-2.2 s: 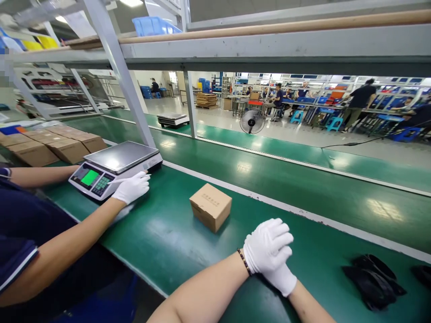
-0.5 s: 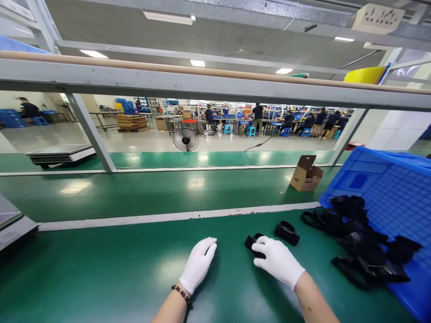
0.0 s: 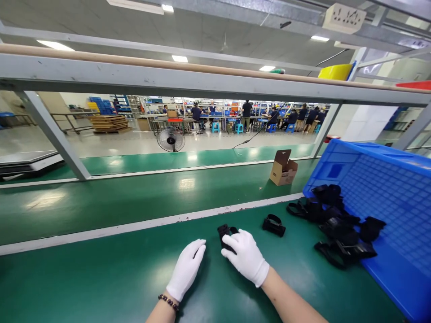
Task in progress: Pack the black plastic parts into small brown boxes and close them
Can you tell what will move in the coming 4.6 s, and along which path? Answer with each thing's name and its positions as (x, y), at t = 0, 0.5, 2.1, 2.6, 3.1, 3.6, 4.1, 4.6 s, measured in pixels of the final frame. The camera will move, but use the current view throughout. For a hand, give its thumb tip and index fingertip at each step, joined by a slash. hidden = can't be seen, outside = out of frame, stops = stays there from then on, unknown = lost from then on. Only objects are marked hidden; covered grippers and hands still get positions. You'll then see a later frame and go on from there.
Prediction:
black plastic part with strap: (227, 235) (222, 239) (243, 167) hidden hidden hidden hidden hidden
small brown cardboard box: (284, 170) (284, 170) (284, 170) (233, 176) (191, 181) (126, 258) (106, 288) (183, 271)
left hand: (202, 248)/(205, 242) (203, 248)/(206, 242) (204, 252)/(208, 246) (204, 250)/(209, 245) (206, 247)/(212, 247) (202, 253)/(185, 227) (206, 254)/(208, 234) (213, 283)/(207, 248)
right hand: (225, 252)/(223, 244) (224, 254)/(219, 243) (246, 171)/(249, 167) unknown

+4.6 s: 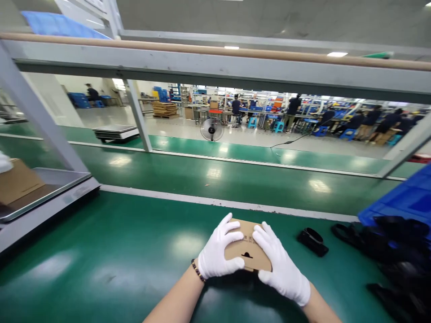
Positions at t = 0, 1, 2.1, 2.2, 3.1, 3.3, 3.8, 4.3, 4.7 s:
black plastic part with strap: (312, 241) (312, 241) (312, 241) (312, 241) (293, 231) (297, 227) (302, 231) (284, 231) (285, 230)
small brown cardboard box: (248, 246) (240, 239) (34, 183) stops
left hand: (245, 267)/(244, 235) (241, 244)/(234, 216) unknown
right hand: (255, 275)/(257, 234) (256, 263)/(248, 257) unknown

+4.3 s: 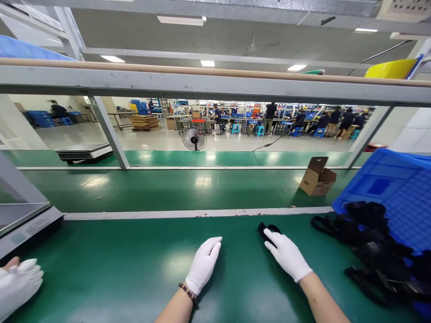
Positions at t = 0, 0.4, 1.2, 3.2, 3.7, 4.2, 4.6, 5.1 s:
small brown cardboard box: (318, 179) (318, 179) (318, 179) (233, 190) hidden hidden (201, 252) hidden
left hand: (218, 244)/(222, 240) (216, 244)/(220, 240) (214, 243)/(218, 240) (221, 244)/(223, 237) (211, 255)/(209, 225) unknown
right hand: (269, 242)/(263, 232) (270, 239)/(266, 230) (270, 242)/(264, 230) (254, 192)/(254, 194) (256, 251)/(255, 233) (243, 269)/(245, 240) (245, 277)/(242, 246) (251, 262)/(244, 250)

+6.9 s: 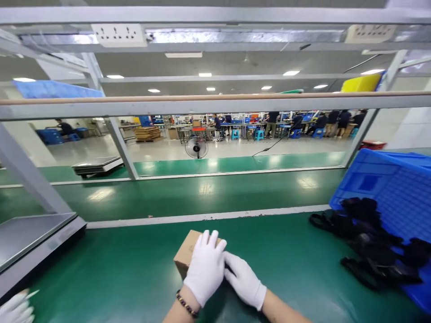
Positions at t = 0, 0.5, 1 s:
right hand: (226, 270)/(221, 255) (239, 277)/(242, 281) unknown

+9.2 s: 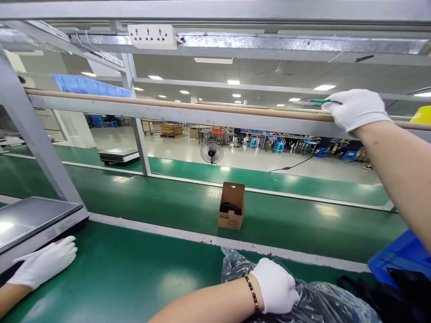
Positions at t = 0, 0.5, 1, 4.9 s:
small brown cardboard box: (232, 208) (232, 208) (232, 208) (199, 245)
clear plastic bag of black parts: (300, 301) (298, 314) outside (245, 288)
green utility knife: (325, 101) (327, 113) (327, 113) hidden
left hand: (300, 298)/(286, 294) (299, 304)/(286, 297) (325, 315)/(303, 299) (190, 259)/(178, 237)
right hand: (324, 104)/(326, 103) (279, 261)/(283, 253) (280, 286)/(284, 285) (202, 252)/(210, 225)

